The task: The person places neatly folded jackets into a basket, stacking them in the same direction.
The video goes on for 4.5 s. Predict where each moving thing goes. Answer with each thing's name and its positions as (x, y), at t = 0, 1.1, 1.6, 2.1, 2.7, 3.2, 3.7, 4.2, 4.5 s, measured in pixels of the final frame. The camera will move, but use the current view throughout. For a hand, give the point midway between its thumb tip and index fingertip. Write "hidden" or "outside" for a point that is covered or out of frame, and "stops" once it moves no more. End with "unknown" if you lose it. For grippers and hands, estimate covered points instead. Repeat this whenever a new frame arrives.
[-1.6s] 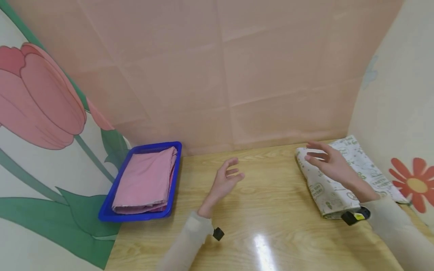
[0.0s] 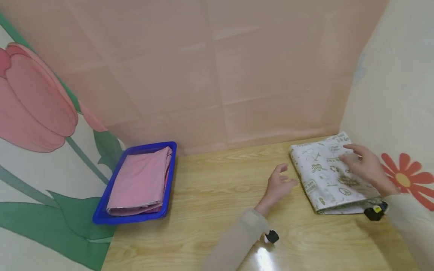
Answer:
folded white garment with green print: (332, 173) (331, 172) (331, 172) (333, 173) (333, 172) (328, 169) (316, 163) (302, 161) (295, 161)
left hand: (303, 172) (325, 174) (322, 170) (320, 168) (318, 167) (313, 163) (300, 159) (285, 158) (276, 157)
right hand: (351, 151) (358, 164) (357, 163) (359, 164) (361, 162) (354, 158) (340, 153) (326, 150) (321, 149)

